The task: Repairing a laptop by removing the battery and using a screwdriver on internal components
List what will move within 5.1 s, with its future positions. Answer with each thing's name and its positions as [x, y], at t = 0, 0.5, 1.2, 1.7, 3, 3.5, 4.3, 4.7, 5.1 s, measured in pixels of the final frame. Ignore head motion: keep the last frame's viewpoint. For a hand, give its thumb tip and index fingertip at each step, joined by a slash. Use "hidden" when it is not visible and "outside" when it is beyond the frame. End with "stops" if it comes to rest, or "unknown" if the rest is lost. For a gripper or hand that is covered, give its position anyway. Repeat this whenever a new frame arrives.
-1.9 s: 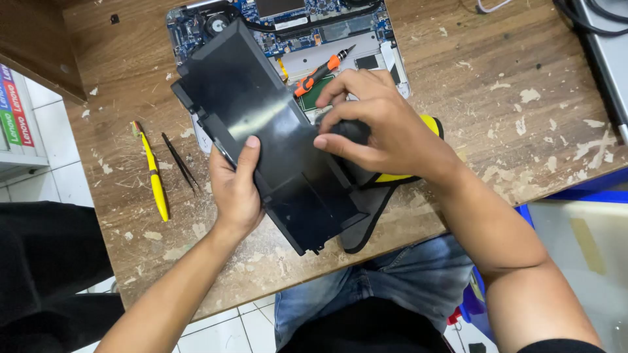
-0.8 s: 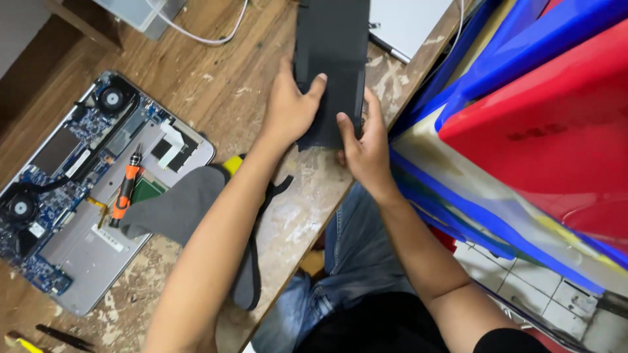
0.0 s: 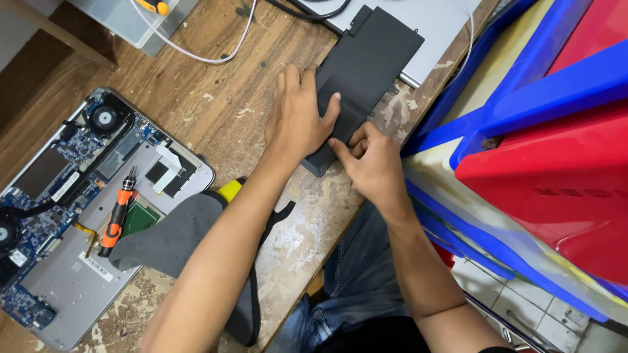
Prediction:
black laptop battery: [358, 86] [338, 105] [327, 101] [304, 116] stops
gray and yellow cloth: [186, 240] [186, 240] [186, 240] [186, 240] [167, 242] [171, 275] [201, 258] [210, 251] [217, 250]
orange and black screwdriver: [119, 214] [119, 214] [119, 214] [119, 214] [119, 214] [119, 214] [119, 214] [156, 230] [160, 229]
opened silver laptop: [86, 216] [86, 216] [86, 216] [86, 216] [90, 217] [109, 242] [121, 246] [107, 252] [107, 252]
left hand: [335, 96]/[314, 69] [306, 91]/[317, 69] [328, 77]/[328, 72] [286, 141]/[284, 139] [149, 263]/[152, 266] [171, 283]/[176, 288] [185, 278]/[191, 281] [151, 258]/[129, 258] [148, 256]/[137, 253]
right hand: [330, 142]/[352, 152] [321, 162]/[329, 162] [325, 132]/[325, 109] [294, 143]/[290, 129] [193, 179]/[155, 184] [175, 217]/[164, 212] [191, 229]/[171, 231] [195, 226]/[180, 227] [206, 251]/[187, 263]

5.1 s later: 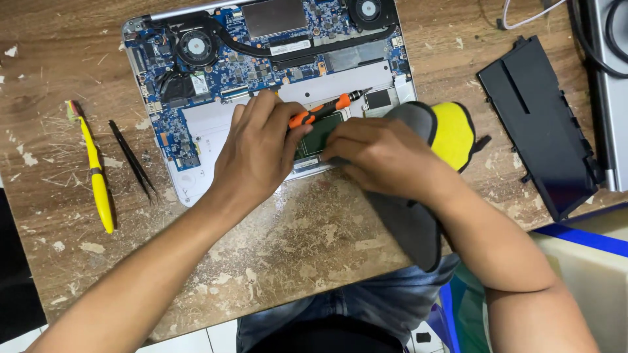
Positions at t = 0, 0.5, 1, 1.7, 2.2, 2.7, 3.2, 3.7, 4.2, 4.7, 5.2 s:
gray and yellow cloth: [422, 181] [415, 192] [407, 194] [406, 159] [381, 164] [369, 169] [368, 168] [375, 174] [380, 171] [393, 171] [394, 174]
orange and black screwdriver: [325, 109] [321, 105] [310, 90] [262, 60] [265, 109] [281, 126] [256, 103] [256, 106] [254, 111] stops
left hand: [308, 126]/[301, 114] [303, 123]/[295, 109] [290, 113]/[284, 100] [217, 90]/[250, 85] [273, 128]/[250, 106] [258, 128]/[257, 120] [242, 104]/[229, 111] [238, 102]/[227, 113] [249, 102]/[230, 116] stops
right hand: [346, 163]/[328, 161] [338, 168]/[324, 166] [332, 168]/[324, 161] [362, 103]/[352, 84] [306, 123]/[294, 106] [304, 130]/[278, 109] [306, 105]/[291, 91] [324, 111]/[316, 93] [337, 102]/[323, 94] [351, 99]/[340, 91] [342, 108]/[325, 99]

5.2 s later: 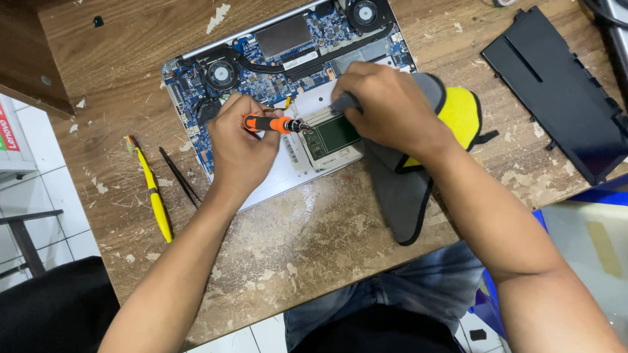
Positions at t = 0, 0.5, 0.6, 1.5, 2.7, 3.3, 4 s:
gray and yellow cloth: [412, 159] [429, 149] [432, 151] [426, 156] [414, 160] [410, 155] [410, 158]
orange and black screwdriver: [275, 124] [284, 127] [286, 129] [287, 129] [299, 128] [306, 126] [302, 124]
left hand: [274, 113]/[257, 133] [297, 119]/[266, 129] [297, 122]/[268, 130] [288, 128]/[272, 132] [288, 125]/[272, 128] [282, 127]/[271, 135] [280, 129]/[266, 132]
right hand: [355, 107]/[339, 101] [381, 97]/[368, 86] [384, 95]/[372, 86] [373, 103]/[357, 93] [355, 108]/[351, 91] [364, 92]/[353, 85] [360, 103]/[346, 91]

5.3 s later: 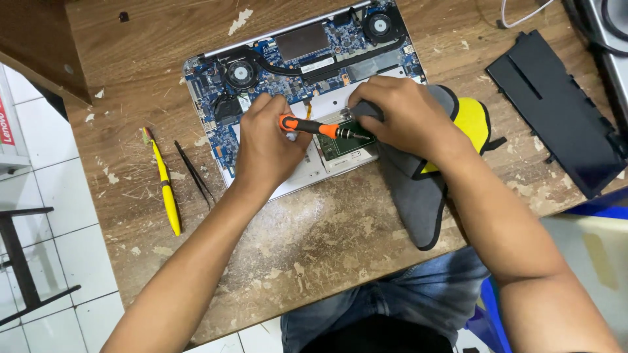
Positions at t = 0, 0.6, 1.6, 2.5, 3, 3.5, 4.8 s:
gray and yellow cloth: [422, 167] [425, 165] [428, 165] [429, 166] [436, 166] [440, 167] [420, 180]
orange and black screwdriver: [320, 128] [318, 129] [311, 91] [329, 139] [329, 134] [321, 106] [294, 90]
left hand: [300, 131]/[286, 129] [306, 128]/[286, 128] [304, 107]/[288, 116] [320, 144]/[294, 128] [321, 132]/[293, 122] [324, 122]/[297, 129] [319, 125]/[296, 121]
right hand: [361, 118]/[355, 107] [369, 115]/[364, 103] [373, 111]/[361, 98] [381, 115]/[369, 109] [386, 135]/[368, 128] [379, 136]/[371, 126] [344, 166]/[332, 157]

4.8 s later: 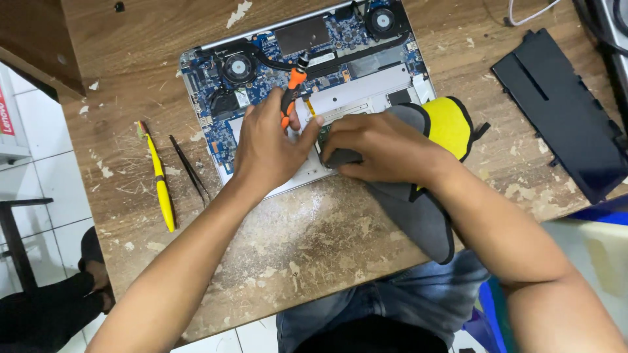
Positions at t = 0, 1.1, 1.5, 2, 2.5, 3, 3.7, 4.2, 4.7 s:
gray and yellow cloth: [420, 181] [444, 178] [443, 179] [441, 177] [431, 180] [427, 178] [423, 183] [426, 186] [430, 188]
orange and black screwdriver: [293, 86] [309, 95] [310, 95] [310, 94] [309, 94] [310, 93] [312, 99] stops
left hand: [318, 122]/[294, 117] [331, 168]/[303, 127] [329, 168]/[302, 128] [328, 168]/[299, 129] [323, 162]/[299, 128] [324, 161]/[298, 128] [319, 155]/[298, 129] [314, 139]/[298, 131] [320, 131]/[300, 132]
right hand: [342, 165]/[330, 155] [371, 158]/[358, 143] [374, 165]/[364, 154] [376, 160]/[364, 151] [368, 162]/[360, 150] [364, 163]/[357, 150] [344, 164]/[334, 157] [350, 175]/[338, 164] [352, 164]/[346, 154]

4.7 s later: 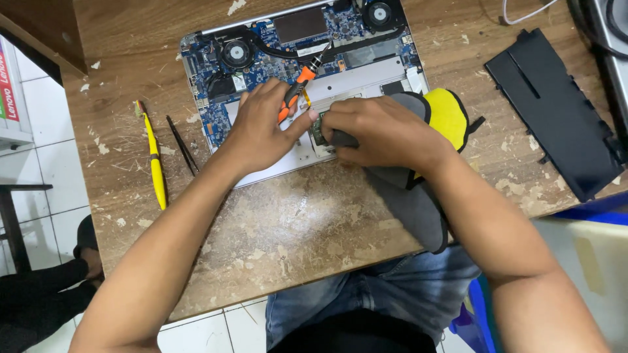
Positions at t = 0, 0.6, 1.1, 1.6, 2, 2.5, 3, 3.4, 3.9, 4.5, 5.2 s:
gray and yellow cloth: [417, 175] [400, 173] [407, 164] [413, 166] [410, 175] [403, 156] [376, 152] [372, 152] [416, 146] [427, 149] [439, 156]
orange and black screwdriver: [301, 82] [308, 83] [310, 83] [319, 86] [306, 74] [292, 81] [272, 64] [268, 64] [282, 74] [279, 73] [288, 77]
left hand: [311, 115]/[292, 115] [319, 124]/[294, 105] [319, 121]/[296, 113] [311, 108]/[302, 103] [298, 97]/[298, 81] [305, 119]/[291, 97] [283, 97]/[276, 89] [283, 90]/[275, 86] [294, 103]/[283, 96] [303, 101]/[284, 95] [322, 126]/[285, 101]
right hand: [342, 149]/[335, 138] [341, 151]/[353, 24] [340, 150]/[337, 131] [339, 150]/[332, 131] [331, 159]/[325, 146] [354, 110]/[344, 91] [314, 112]/[306, 93] [311, 112]/[305, 96] [370, 95]/[365, 81] [378, 99]/[371, 92] [387, 132]/[375, 116]

